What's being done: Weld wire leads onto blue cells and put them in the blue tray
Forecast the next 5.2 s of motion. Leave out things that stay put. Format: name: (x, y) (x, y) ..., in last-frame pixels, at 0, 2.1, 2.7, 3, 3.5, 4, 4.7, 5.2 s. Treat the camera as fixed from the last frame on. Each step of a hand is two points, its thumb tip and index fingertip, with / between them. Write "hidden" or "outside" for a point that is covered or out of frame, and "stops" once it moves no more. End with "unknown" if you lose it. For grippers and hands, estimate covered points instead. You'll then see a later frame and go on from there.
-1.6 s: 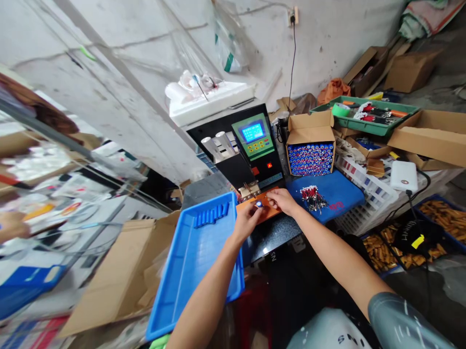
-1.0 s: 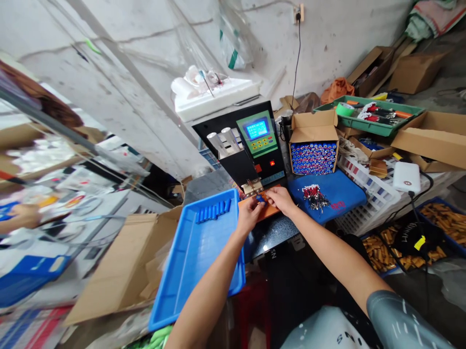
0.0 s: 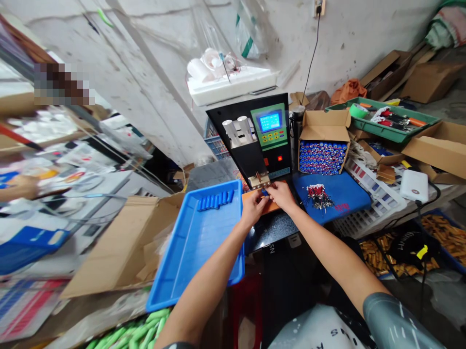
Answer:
blue cylindrical cell: (264, 193) (273, 195) (271, 199) (295, 191) (313, 153) (310, 145) hidden hidden
cigarette: hidden (411, 238) (379, 246) (356, 239) (354, 224) (351, 230) (364, 225) (339, 171)
left hand: (269, 197)/(269, 194) (275, 201)/(266, 205) (281, 204)/(274, 206) (303, 195)/(297, 196) (319, 154)/(310, 155) (314, 141)/(307, 147) (308, 145)/(309, 135) (303, 145)/(309, 140)
right hand: (267, 189)/(268, 192) (310, 216)/(307, 218) (389, 251)/(371, 238) (365, 240)/(354, 233) (361, 222)/(352, 218) (357, 228)/(346, 225) (367, 220)/(359, 214) (336, 173)/(346, 164)

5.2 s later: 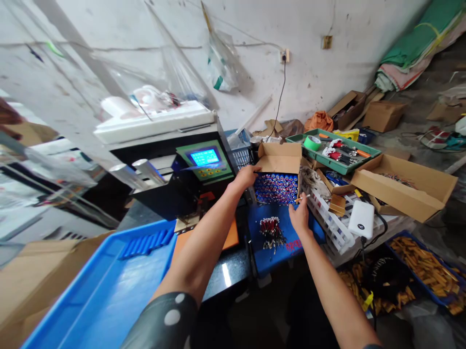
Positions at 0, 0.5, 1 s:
cigarette: (299, 201) (298, 207) (298, 215)
left hand: (255, 176)/(261, 171) (257, 179)/(260, 168) (188, 268)/(198, 259)

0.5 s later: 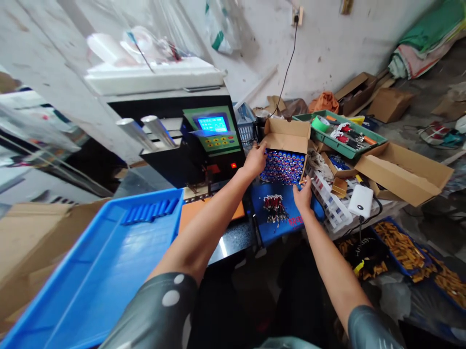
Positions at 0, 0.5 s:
left hand: (263, 156)/(266, 145) (206, 230)/(213, 224)

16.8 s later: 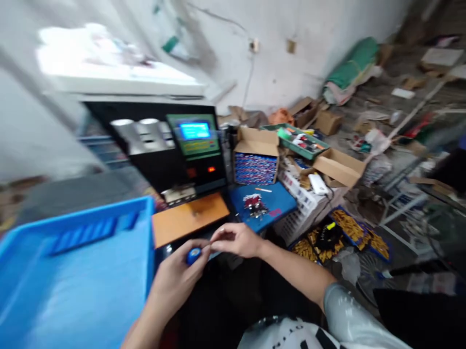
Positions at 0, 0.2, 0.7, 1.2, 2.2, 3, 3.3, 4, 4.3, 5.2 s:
blue cylindrical cell: hidden (184, 246) (170, 239) (175, 234) (181, 211) (183, 208) stops
red and black wire lead: (210, 244) (201, 238) (191, 231) (195, 227) (198, 204) (190, 201) (190, 201) (189, 201) (190, 202) (193, 205)
right hand: (206, 249)/(208, 244) (200, 240)/(204, 240) (192, 232)/(197, 234) (193, 224)/(201, 226) (197, 198)/(202, 202) (186, 201)/(189, 205) (186, 202)/(190, 205) (186, 202)/(189, 205) (186, 202)/(189, 205) (191, 207)/(199, 211)

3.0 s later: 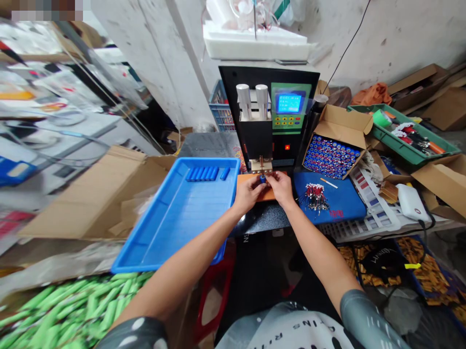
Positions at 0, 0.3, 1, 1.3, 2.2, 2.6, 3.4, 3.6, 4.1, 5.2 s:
blue cylindrical cell: (262, 179) (263, 179) (262, 179) (262, 180) (263, 182) (261, 191) (267, 199) (266, 195) (264, 192) (264, 179)
red and black wire lead: (267, 174) (267, 174) (267, 175) (267, 175) (269, 179) (270, 190) (275, 203) (275, 201) (274, 194) (269, 176)
left hand: (268, 184)/(269, 178) (267, 184)/(268, 178) (267, 184)/(268, 177) (267, 185)/(267, 177) (269, 186)/(267, 185) (269, 198)/(266, 193) (276, 206)/(273, 199) (274, 205)/(269, 193) (271, 198)/(266, 188) (267, 184)/(268, 181)
right hand: (265, 174)/(265, 177) (265, 175)/(266, 177) (265, 175)/(265, 177) (264, 175)/(265, 177) (267, 180)/(271, 186) (269, 183)/(272, 187) (274, 205)/(275, 204) (278, 200)/(277, 202) (276, 193)/(273, 194) (271, 174)/(272, 179)

